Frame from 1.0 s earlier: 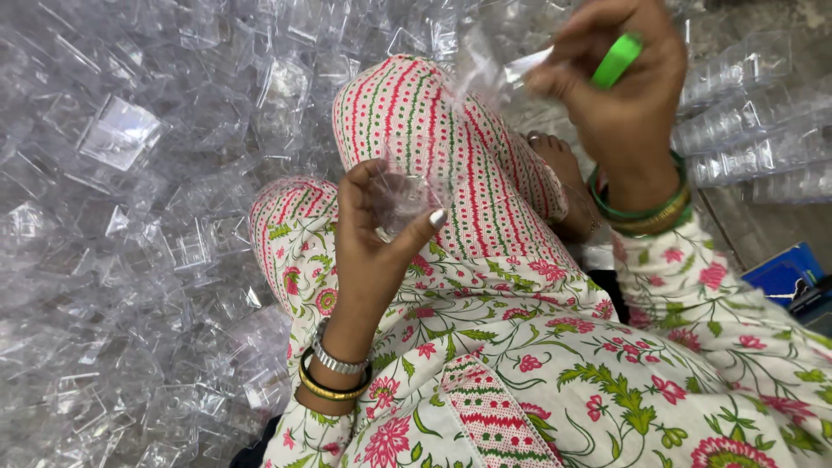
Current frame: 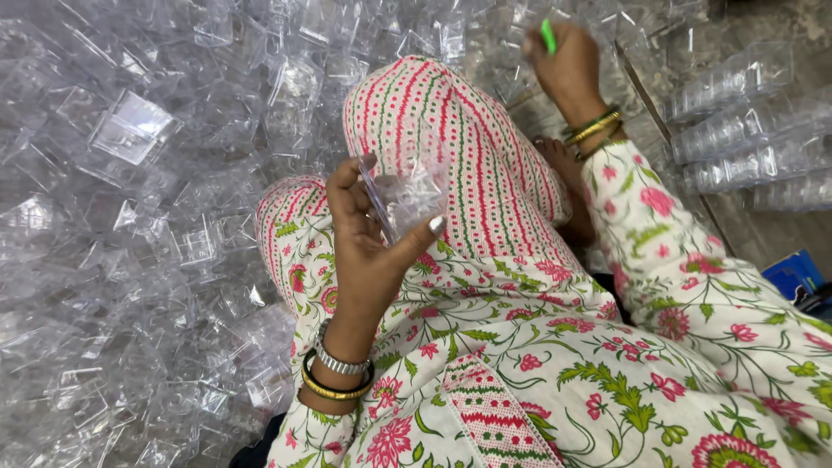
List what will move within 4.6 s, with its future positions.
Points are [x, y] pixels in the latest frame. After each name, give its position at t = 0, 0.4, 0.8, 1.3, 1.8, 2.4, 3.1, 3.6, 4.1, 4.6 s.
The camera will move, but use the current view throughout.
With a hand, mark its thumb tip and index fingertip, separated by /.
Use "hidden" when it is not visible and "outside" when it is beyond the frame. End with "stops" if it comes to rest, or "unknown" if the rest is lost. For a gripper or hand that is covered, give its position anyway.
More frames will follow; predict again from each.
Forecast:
stack of clear plastic containers: [406, 202] [402, 202] [419, 206] [406, 199] [402, 192] [418, 189] [399, 180] [396, 184] [381, 201] [400, 213]
green-handled cutter: [549, 36] [544, 99] [535, 115] [514, 152] [532, 110] [544, 73] [584, 75] [593, 81] [537, 54] hidden
clear plastic container: hidden hidden [441, 177] [418, 181] hidden hidden hidden hidden hidden hidden
clear plastic container: hidden hidden hidden hidden [519, 123] [438, 145] hidden hidden hidden hidden
clear plastic container: hidden hidden hidden hidden hidden hidden [594, 36] [587, 56] [514, 32] [422, 194]
left hand: [435, 222]/[368, 157] [431, 219]/[367, 158] [444, 239]/[389, 149] [435, 226]/[366, 141] [437, 219]/[339, 149] [440, 222]/[376, 157] [431, 223]/[369, 165] [418, 225]/[345, 148] [350, 210]/[353, 159] [396, 219]/[366, 175]
right hand: [522, 33]/[536, 38] [520, 101]/[539, 91] [476, 124]/[469, 137] [517, 126]/[519, 149] [517, 111]/[526, 98] [510, 76]/[492, 80] [566, 85]/[589, 47] [570, 92]/[583, 86] [512, 45]/[524, 68] [448, 144]/[452, 158]

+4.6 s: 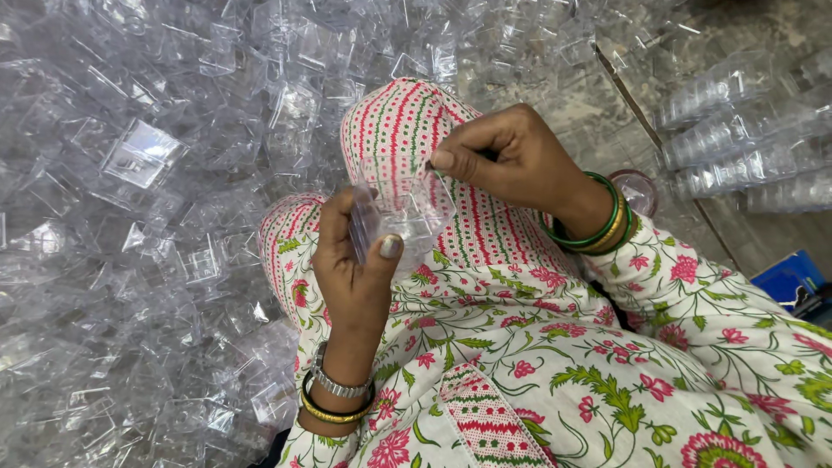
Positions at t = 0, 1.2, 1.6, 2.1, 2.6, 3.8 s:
stack of clear plastic containers: [397, 227] [389, 221] [408, 230] [421, 242] [437, 222] [410, 243]
green-handled cutter: hidden [550, 101] [555, 45] [535, 134] [538, 182] [488, 194]
clear plastic container: hidden [528, 120] [452, 54] [430, 187] [444, 179] hidden
left hand: [392, 233]/[363, 192] [360, 244]/[320, 194] [357, 197]/[405, 189] [381, 234]/[395, 201] [402, 236]/[404, 185] [418, 259]/[389, 216]
right hand: [439, 160]/[444, 173] [526, 114]/[548, 82] [500, 60]/[499, 48] [479, 172]/[465, 168] [481, 218]/[456, 117] [482, 207]/[462, 186]

